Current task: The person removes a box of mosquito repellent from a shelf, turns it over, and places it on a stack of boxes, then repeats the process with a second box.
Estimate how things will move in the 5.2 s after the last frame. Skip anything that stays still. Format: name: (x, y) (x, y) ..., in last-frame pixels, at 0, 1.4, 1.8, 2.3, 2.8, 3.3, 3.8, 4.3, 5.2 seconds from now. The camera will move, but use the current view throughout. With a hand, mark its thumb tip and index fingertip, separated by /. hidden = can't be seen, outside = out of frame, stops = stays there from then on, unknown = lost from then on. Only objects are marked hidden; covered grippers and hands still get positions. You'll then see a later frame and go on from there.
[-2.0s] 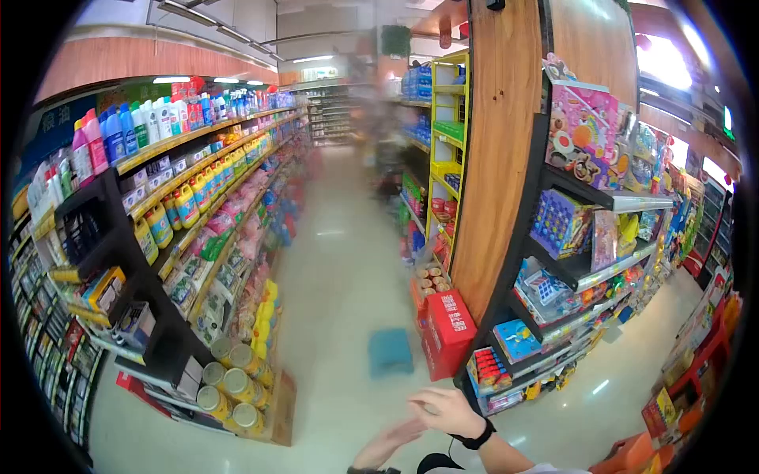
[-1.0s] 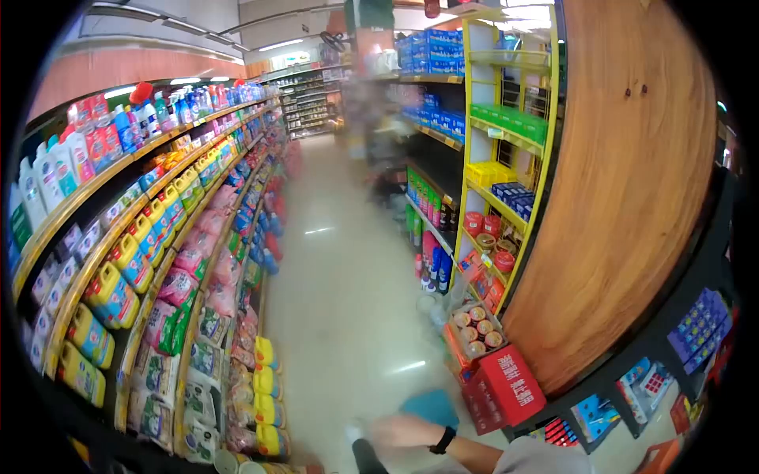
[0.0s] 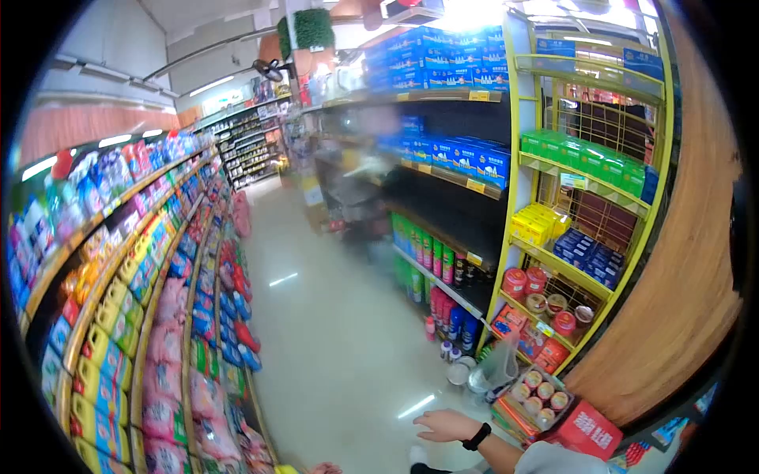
blue mosquito repellent box: (493, 164) (493, 164) (493, 164) (491, 161) (497, 176) (470, 217) (411, 310) (375, 402) outside
left hand: (322, 466)/(328, 461) (393, 257)/(401, 263) (436, 219)/(438, 222) (468, 187)/(472, 191) (467, 183)/(482, 184) (469, 207)/(474, 213) (426, 287)/(425, 299) (413, 384)/(403, 391) outside
right hand: (418, 434)/(418, 423) (433, 245)/(442, 241) (466, 176)/(479, 166) (494, 157)/(503, 152) (488, 178)/(496, 163) (453, 207)/(462, 193) (390, 294)/(390, 297) (353, 375)/(340, 389) outside

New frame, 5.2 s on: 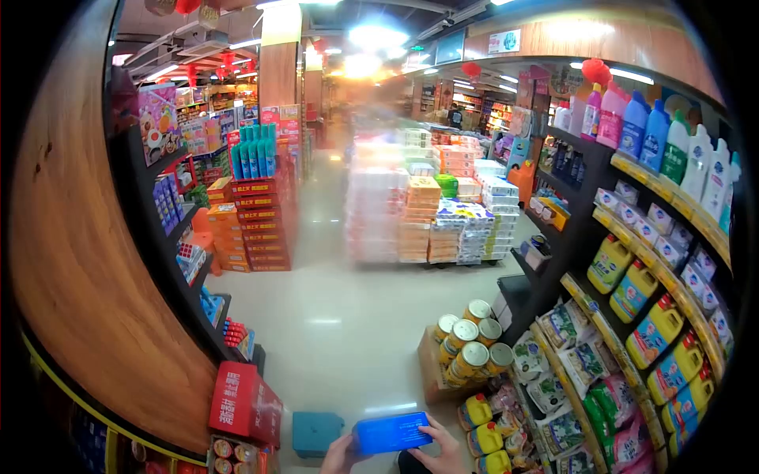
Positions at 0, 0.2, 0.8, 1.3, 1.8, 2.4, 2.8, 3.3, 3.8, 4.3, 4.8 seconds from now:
blue mosquito repellent box: (391, 434) (392, 388) (400, 302) (366, 231) (341, 220) (343, 184) (332, 178) (319, 166) (312, 160) (320, 153) (312, 145)
left hand: (353, 433)/(369, 430) (359, 397)/(370, 395) (376, 305)/(384, 312) (346, 235)/(353, 237) (323, 222)/(330, 225) (336, 184)/(338, 186) (321, 183)/(324, 184) (308, 170)/(311, 171) (303, 164)/(306, 166) (312, 155)/(312, 156) (305, 150)/(305, 152)
right hand: (420, 452)/(424, 426) (414, 403)/(420, 380) (416, 304)/(421, 288) (377, 234)/(380, 220) (351, 216)/(353, 208) (350, 186)/(353, 178) (338, 175)/(341, 169) (324, 164)/(326, 159) (318, 156)/(319, 152) (326, 150)/(327, 147) (317, 141)/(318, 138)

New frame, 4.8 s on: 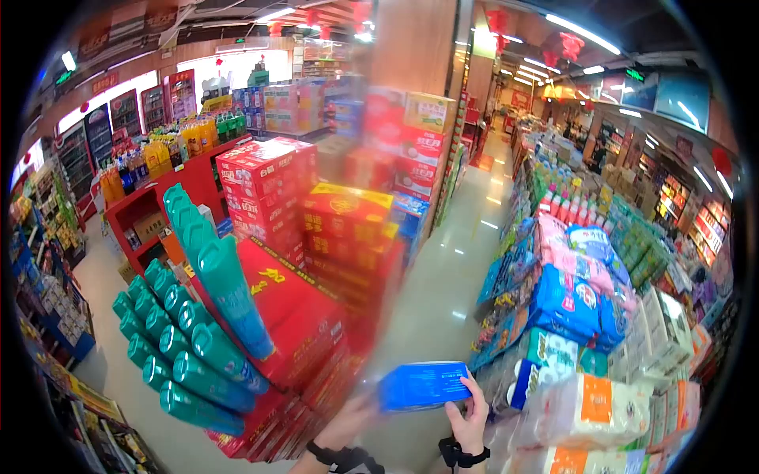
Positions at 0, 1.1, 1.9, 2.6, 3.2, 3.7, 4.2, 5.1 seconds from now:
blue mosquito repellent box: (425, 386) (302, 257) (266, 296) (269, 299) (269, 299) hidden hidden hidden
left hand: (378, 406)/(384, 392) (310, 297)/(302, 291) (294, 324)/(297, 329) (310, 328)/(309, 330) (287, 447)/(305, 445) outside unknown
right hand: (447, 404)/(462, 379) (316, 244)/(300, 224) (274, 267)/(255, 262) (292, 250)/(278, 244) (333, 424)/(333, 431) outside unknown

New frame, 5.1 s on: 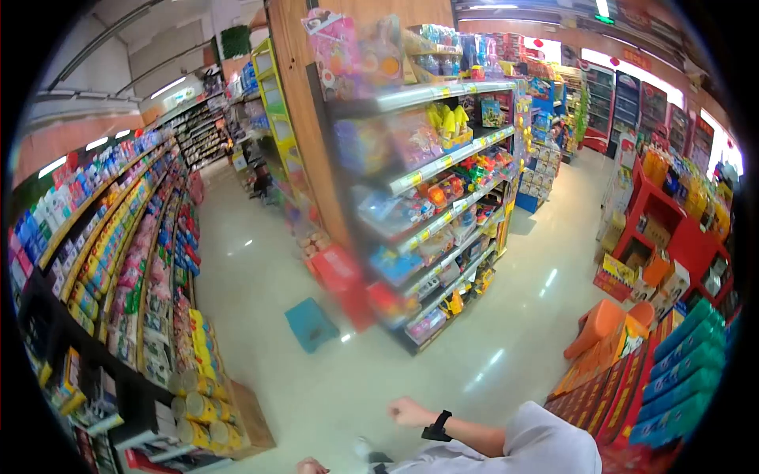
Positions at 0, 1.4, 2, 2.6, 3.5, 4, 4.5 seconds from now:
left hand: (309, 461)/(312, 464) (232, 359)/(235, 361) (200, 324)/(203, 327) (192, 278)/(196, 282) unknown
right hand: (394, 417)/(390, 419) (318, 345)/(320, 349) (266, 315)/(271, 317) (255, 301)/(260, 304) unknown

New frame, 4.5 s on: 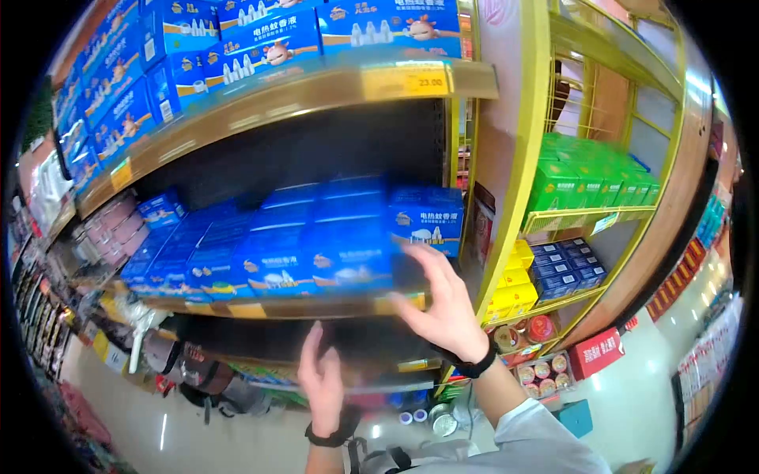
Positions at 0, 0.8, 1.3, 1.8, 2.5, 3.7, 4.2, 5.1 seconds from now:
blue mosquito repellent box: (351, 252) (376, 297) (527, 447) outside hidden hidden hidden hidden
left hand: (330, 353)/(321, 330) (322, 307)/(342, 302) (477, 446)/(488, 441) outside unknown
right hand: (399, 294)/(411, 246) (385, 319)/(403, 282) outside unknown

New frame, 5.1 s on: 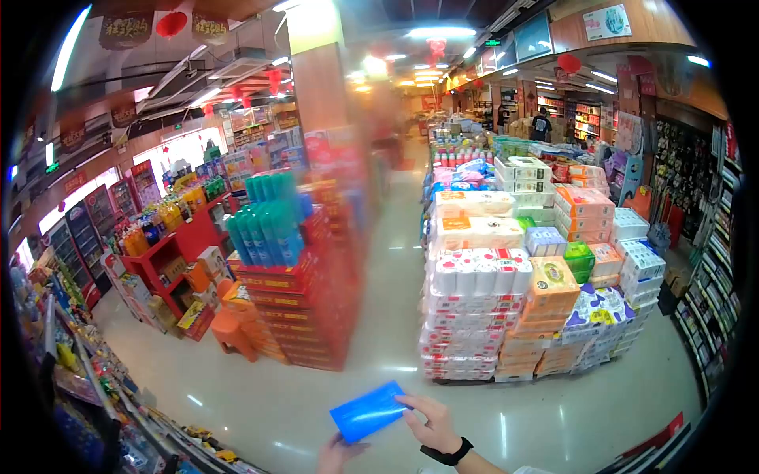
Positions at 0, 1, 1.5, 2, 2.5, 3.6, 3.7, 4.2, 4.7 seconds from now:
blue mosquito repellent box: (370, 412) (354, 262) (348, 227) (354, 199) (343, 179) (285, 189) stops
left hand: (345, 441)/(355, 430) (338, 283)/(344, 284) (337, 247)/(339, 248) (345, 212)/(346, 214) (336, 190)/(336, 189) (298, 198)/(296, 200) stops
right hand: (405, 413)/(402, 396) (373, 253)/(372, 249) (357, 223)/(360, 216) (364, 198)/(364, 188) (350, 176)/(350, 170) (287, 186)/(279, 184) (285, 188)/(277, 187) (280, 195)/(272, 194) (281, 196)/(272, 195)

